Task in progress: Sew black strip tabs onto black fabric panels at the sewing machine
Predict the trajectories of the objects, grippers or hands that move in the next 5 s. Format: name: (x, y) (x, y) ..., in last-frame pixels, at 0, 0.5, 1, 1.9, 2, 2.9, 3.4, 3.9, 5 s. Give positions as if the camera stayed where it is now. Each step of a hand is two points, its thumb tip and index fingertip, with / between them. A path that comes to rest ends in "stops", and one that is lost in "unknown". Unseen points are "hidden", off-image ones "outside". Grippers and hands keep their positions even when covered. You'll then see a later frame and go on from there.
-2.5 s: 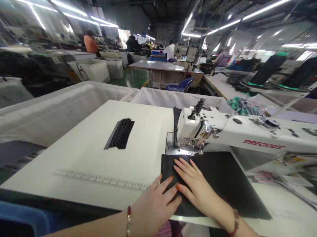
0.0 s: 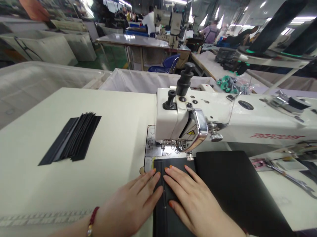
large black fabric panel: (215, 194) (212, 190) (212, 186) (216, 184) (216, 184) (212, 175) (210, 173) (210, 176) (211, 167)
long black fabric strip: (159, 201) (160, 195) (160, 191) (163, 184) (163, 184) (162, 181) (162, 180) (162, 179) (162, 171)
left hand: (154, 200)/(162, 189) (154, 195)/(161, 184) (155, 192)/(162, 181) (151, 174)/(163, 166) (151, 173)/(164, 166) (153, 198)/(164, 181) (157, 214)/(163, 189) (157, 213)/(163, 190) (156, 193)/(162, 174)
right hand: (176, 198)/(164, 177) (174, 197)/(163, 178) (170, 196)/(163, 174) (172, 179)/(166, 160) (172, 179)/(166, 159) (175, 183)/(167, 164) (175, 186)/(167, 166) (176, 187)/(171, 163) (175, 172)/(173, 155)

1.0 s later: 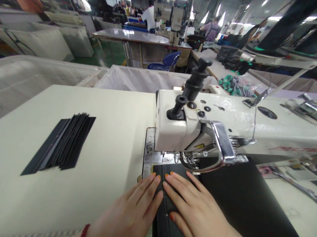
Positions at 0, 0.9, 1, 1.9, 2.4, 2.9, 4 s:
large black fabric panel: (218, 201) (222, 198) (223, 198) (217, 187) (215, 184) (215, 187) (215, 176)
long black fabric strip: (159, 205) (163, 197) (163, 197) (162, 192) (162, 191) (162, 190) (162, 180)
left hand: (155, 208)/(161, 192) (150, 185)/(163, 175) (149, 184)/(164, 175) (151, 213)/(164, 193) (156, 232)/(163, 202) (157, 230)/(163, 202) (155, 206)/(161, 183)
right hand: (170, 210)/(164, 185) (173, 190)/(166, 168) (173, 190)/(166, 167) (176, 194)/(167, 172) (176, 198)/(168, 176) (178, 199)/(172, 171) (176, 182)/(174, 162)

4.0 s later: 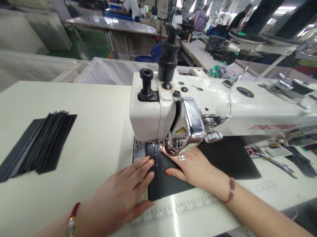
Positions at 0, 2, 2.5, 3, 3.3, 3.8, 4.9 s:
large black fabric panel: (204, 161) (194, 163) (201, 158) stops
long black fabric strip: (154, 171) hidden (152, 160) stops
small black webbing tab: hidden hidden (307, 155) outside outside outside (162, 157)
right hand: (167, 171)/(165, 153) (245, 181)/(234, 172) (310, 160)/(311, 157) outside outside outside (168, 153)/(168, 157)

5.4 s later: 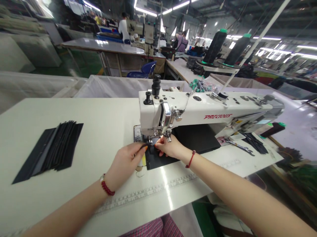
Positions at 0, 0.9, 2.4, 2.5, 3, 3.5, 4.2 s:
right hand: (157, 146)/(157, 149) (157, 149)/(157, 150) (158, 144)/(154, 144) (157, 144)/(154, 143) (156, 144)/(155, 145) (158, 145)/(160, 148) (163, 144)/(160, 148)

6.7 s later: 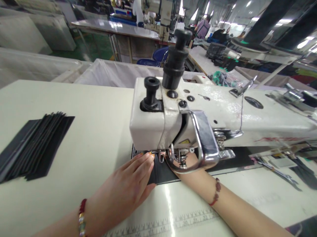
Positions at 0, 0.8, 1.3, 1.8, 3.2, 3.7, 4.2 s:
large black fabric panel: (206, 168) (196, 160) (201, 155) (204, 153) hidden hidden hidden
long black fabric strip: (153, 168) (151, 165) (149, 154) (149, 157) hidden hidden hidden
left hand: (153, 181)/(154, 163) (152, 176)/(153, 159) (147, 181)/(151, 168) (142, 179)/(150, 170) (145, 159)/(144, 159) (145, 159)/(145, 155) (144, 158)/(148, 150)
right hand: (168, 158)/(165, 162) (168, 152)/(164, 155) (168, 150)/(166, 151) (168, 152)/(168, 154) unknown

